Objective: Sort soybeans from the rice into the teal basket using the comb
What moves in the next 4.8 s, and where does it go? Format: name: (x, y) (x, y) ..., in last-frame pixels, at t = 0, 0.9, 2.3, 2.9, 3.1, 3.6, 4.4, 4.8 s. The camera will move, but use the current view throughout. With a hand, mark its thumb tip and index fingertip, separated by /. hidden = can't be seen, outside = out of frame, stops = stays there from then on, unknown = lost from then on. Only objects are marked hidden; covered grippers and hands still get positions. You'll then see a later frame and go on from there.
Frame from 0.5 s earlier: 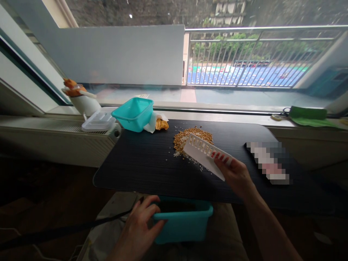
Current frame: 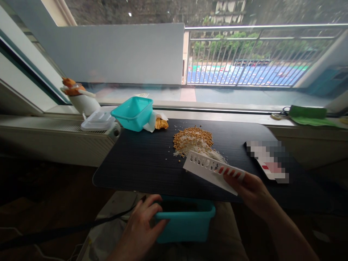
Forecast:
white slotted plastic comb: (213, 171) (211, 161) (207, 156) (197, 161) (184, 154) (191, 169) (176, 166) (214, 165)
teal plastic basket: (184, 220) (180, 218) (178, 217) (177, 218) (168, 216) (168, 216) (159, 215) (178, 218)
left hand: (163, 217)/(163, 218) (161, 215)/(160, 217) (157, 215)/(156, 217) (156, 214)/(155, 216) (150, 212)/(149, 215) (149, 212)/(147, 216) (141, 212)/(138, 216) (157, 216)/(157, 218)
right hand: (224, 177)/(217, 172) (221, 168)/(215, 163) (216, 163)/(211, 158) (207, 166)/(201, 163) (195, 159)/(190, 158) (202, 172)/(196, 169) (183, 172)/(178, 170) (220, 171)/(217, 165)

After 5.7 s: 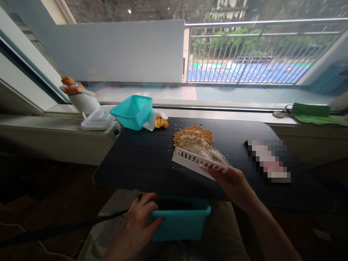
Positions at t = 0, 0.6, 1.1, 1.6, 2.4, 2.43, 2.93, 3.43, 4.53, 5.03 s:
white slotted plastic comb: (199, 163) (215, 157) (215, 157) (214, 158) (213, 171) (211, 165) (208, 156) (174, 162) (246, 166) (229, 158)
teal plastic basket: (179, 218) (175, 216) (178, 217) (178, 217) (183, 219) (183, 219) (180, 217) (151, 213) hidden hidden
left hand: (159, 214)/(157, 217) (155, 212)/(153, 217) (157, 213)/(156, 217) (158, 214)/(157, 216) (162, 215)/(161, 218) (162, 215)/(161, 218) (160, 214)/(159, 217) (134, 212)/(130, 216) unknown
right hand: (209, 170)/(203, 166) (223, 164)/(218, 159) (224, 162)/(220, 158) (224, 163)/(219, 159) (225, 177)/(217, 173) (224, 172)/(216, 168) (218, 163)/(212, 158) (186, 167)/(181, 164) (257, 169)/(251, 165) (237, 157)/(232, 156)

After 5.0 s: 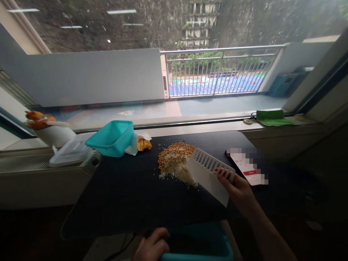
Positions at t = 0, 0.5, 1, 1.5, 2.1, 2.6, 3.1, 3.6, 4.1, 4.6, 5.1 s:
white slotted plastic comb: (211, 175) (206, 179) (210, 191) (167, 184) (195, 204) (203, 181) (204, 192) (202, 208) (204, 188) (202, 185) (187, 186)
teal plastic basket: hidden (196, 250) (193, 256) (163, 258) outside outside outside outside outside outside (177, 259)
right hand: (217, 173)/(215, 171) (215, 179)/(211, 176) (221, 194)/(215, 189) (177, 187)/(173, 184) (207, 206)/(200, 203) (213, 188)/(208, 182) (215, 196)/(208, 191) (216, 209)/(208, 206) (213, 193)/(208, 187) (211, 189)/(205, 183) (196, 190)/(191, 186)

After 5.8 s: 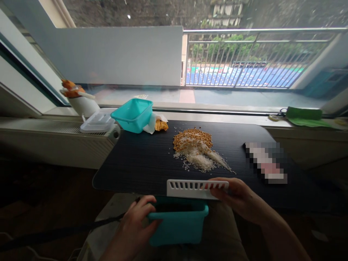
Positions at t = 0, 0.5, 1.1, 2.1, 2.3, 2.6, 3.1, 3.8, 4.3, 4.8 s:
white slotted plastic comb: (196, 189) (210, 164) (204, 180) (224, 158) (220, 159) (217, 162) (222, 163) (223, 163) (218, 162) (222, 166)
teal plastic basket: (177, 220) (178, 220) (179, 221) (190, 224) stops
left hand: (156, 215)/(155, 220) (157, 216)/(156, 220) (157, 216)/(156, 220) (166, 221)/(167, 222) stops
right hand: (209, 186)/(201, 185) (219, 168)/(213, 167) (216, 181)/(208, 180) (231, 156)/(228, 155) (230, 158)/(224, 157) (227, 162)/(221, 161) (232, 162)/(226, 160) (233, 162)/(227, 159) (229, 161)/(224, 159) (233, 165)/(227, 163)

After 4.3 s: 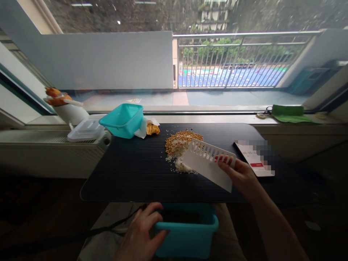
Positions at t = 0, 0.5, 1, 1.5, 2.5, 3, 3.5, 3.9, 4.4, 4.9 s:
white slotted plastic comb: (209, 163) (212, 167) (205, 171) (211, 171) (212, 175) (198, 196) (215, 169) (220, 155) (220, 163) (221, 169)
right hand: (218, 161)/(215, 159) (222, 165)/(217, 163) (215, 174)/(209, 171) (222, 177)/(216, 173) (223, 177)/(217, 173) (214, 195)/(206, 194) (224, 173)/(218, 169) (228, 159)/(223, 157) (230, 167)/(224, 163) (231, 173)/(224, 169)

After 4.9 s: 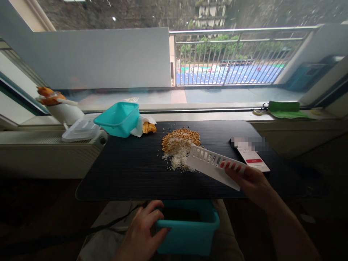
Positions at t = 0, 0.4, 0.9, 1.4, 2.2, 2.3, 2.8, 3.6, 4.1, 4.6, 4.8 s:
white slotted plastic comb: (215, 165) (215, 171) (211, 193) (210, 167) (212, 165) (216, 157) (209, 163) (193, 180) (216, 151) (213, 142) (214, 145)
right hand: (225, 170)/(218, 165) (227, 175)/(220, 171) (226, 189)/(218, 189) (221, 169)/(215, 166) (224, 170)/(218, 168) (225, 161)/(220, 158) (219, 164)/(214, 161) (205, 181)/(199, 179) (224, 153)/(221, 150) (217, 145)/(215, 143) (222, 147)/(219, 145)

